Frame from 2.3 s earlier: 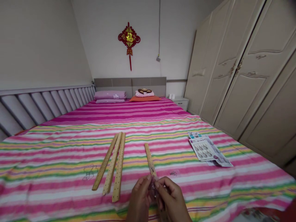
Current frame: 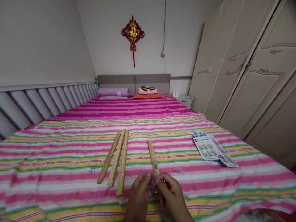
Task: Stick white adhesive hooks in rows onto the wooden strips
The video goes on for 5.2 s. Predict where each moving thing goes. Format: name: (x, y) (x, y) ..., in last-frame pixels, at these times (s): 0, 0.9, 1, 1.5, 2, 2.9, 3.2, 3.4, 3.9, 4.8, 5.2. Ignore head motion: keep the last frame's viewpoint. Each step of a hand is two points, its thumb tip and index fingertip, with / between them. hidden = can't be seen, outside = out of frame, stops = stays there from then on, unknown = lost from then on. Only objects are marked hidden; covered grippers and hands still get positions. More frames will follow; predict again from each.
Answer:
left hand: (151, 174)/(154, 177) (152, 175)/(155, 175) (152, 175)/(156, 176) (149, 174)/(151, 177) (149, 176)/(150, 181) (148, 181)/(147, 184) (148, 178)/(147, 185) (148, 179)/(147, 185) (149, 180)/(147, 188) (158, 186)/(161, 193) (153, 179)/(151, 185)
right hand: (155, 178)/(157, 186) (155, 178)/(156, 186) (155, 178)/(156, 186) (155, 179)/(156, 187) (155, 180)/(156, 189) (153, 185)/(156, 192) (153, 184)/(155, 192) (152, 184)/(155, 191) (153, 185)/(154, 189) (155, 184)/(154, 182) (157, 178)/(158, 181)

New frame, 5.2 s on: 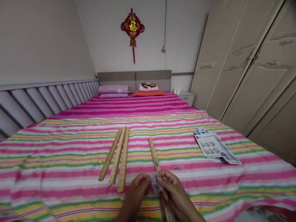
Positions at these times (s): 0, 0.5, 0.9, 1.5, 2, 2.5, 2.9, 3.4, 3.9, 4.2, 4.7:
clear adhesive hook: (155, 183) (155, 183) (155, 183) (155, 183) (154, 185) (156, 173) (153, 162) (152, 149) (154, 145) (154, 148) (154, 152)
left hand: (153, 177)/(152, 182) (150, 175)/(148, 176) (151, 177)/(151, 180) (150, 178)/(149, 180) (148, 176)/(147, 181) (150, 166)/(150, 171) (147, 157)/(148, 161) (148, 148)/(148, 146) (151, 147)/(151, 143) (152, 146)/(151, 145) unknown
right hand: (158, 176)/(159, 178) (157, 175)/(158, 179) (157, 175)/(157, 179) (157, 175)/(157, 180) (157, 178)/(156, 179) (162, 173)/(163, 177) (168, 168)/(170, 173) (174, 163)/(170, 159) (160, 150)/(160, 154) (157, 149)/(159, 154) (156, 150)/(157, 155)

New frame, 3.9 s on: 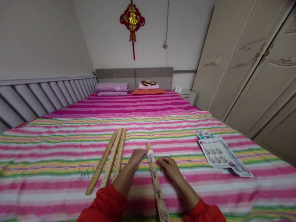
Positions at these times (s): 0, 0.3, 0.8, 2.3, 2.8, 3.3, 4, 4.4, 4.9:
right hand: (158, 158)/(159, 163) (155, 157)/(157, 162) (154, 156)/(155, 162) (153, 158)/(153, 157) (153, 159)/(153, 158) unknown

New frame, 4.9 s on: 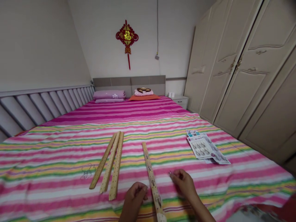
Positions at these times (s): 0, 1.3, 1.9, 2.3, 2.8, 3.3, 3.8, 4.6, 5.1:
clear adhesive hook: (172, 174) (153, 194) (152, 190) (150, 194) (150, 192) (151, 192) (152, 192) (150, 187) (151, 187)
left hand: (148, 186)/(146, 192) (152, 178)/(151, 189) (151, 182)/(151, 182) (150, 178)/(150, 184) (149, 177)/(150, 185) (152, 179)/(152, 184) (152, 179)/(152, 186) (149, 173)/(151, 179) (150, 176)/(151, 179)
right hand: (171, 173)/(176, 177) (156, 189)/(155, 183) (160, 186)/(157, 183) (152, 188)/(153, 194) (154, 184)/(155, 193) (154, 185)/(156, 193) (154, 185)/(156, 194) (152, 180)/(155, 189) (152, 179)/(155, 188)

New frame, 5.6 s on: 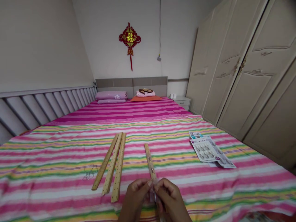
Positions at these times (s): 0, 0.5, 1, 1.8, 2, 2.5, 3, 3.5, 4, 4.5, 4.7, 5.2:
clear adhesive hook: (153, 192) (152, 192) (153, 196) (153, 198) (153, 196) (154, 194) (154, 194) (153, 194) (152, 194) (153, 194) (154, 190) (153, 191)
left hand: (152, 181)/(153, 184) (149, 178)/(152, 183) (150, 183)/(150, 189) (149, 186)/(149, 191) (149, 187)/(149, 192) (149, 182)/(150, 187) (149, 185)/(149, 190) (154, 191)/(151, 195) (155, 189)/(152, 199) (158, 189)/(156, 199) (153, 185)/(150, 189) (148, 185)/(149, 186)
right hand: (154, 184)/(157, 193) (154, 185)/(158, 193) (154, 188)/(157, 196) (153, 192)/(155, 198) (154, 191)/(155, 195) (156, 187)/(157, 192) (155, 188)/(156, 193) (154, 191)/(154, 191) (154, 191)/(150, 189) (155, 190)/(151, 189) (155, 187)/(153, 188) (156, 186)/(154, 188)

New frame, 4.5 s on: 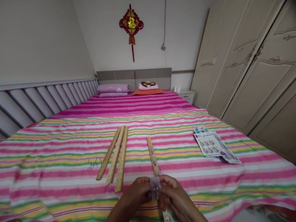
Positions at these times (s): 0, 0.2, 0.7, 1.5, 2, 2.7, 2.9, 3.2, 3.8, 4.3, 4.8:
clear adhesive hook: (155, 187) (156, 183) (156, 184) (156, 174) (154, 160) (147, 143) (148, 142) (149, 142) stops
left hand: (161, 183)/(159, 192) (155, 178)/(153, 181) (151, 178)/(152, 179) (153, 166)/(151, 172) (149, 154)/(149, 159) (144, 139)/(143, 144) (145, 138)/(144, 142) (146, 137)/(145, 137) stops
right hand: (157, 183)/(154, 182) (158, 180)/(156, 180) (158, 179)/(156, 180) (159, 173)/(158, 176) (164, 169)/(164, 174) (170, 158)/(170, 157) (165, 150)/(164, 153) (155, 142)/(157, 148) (151, 142)/(151, 142) stops

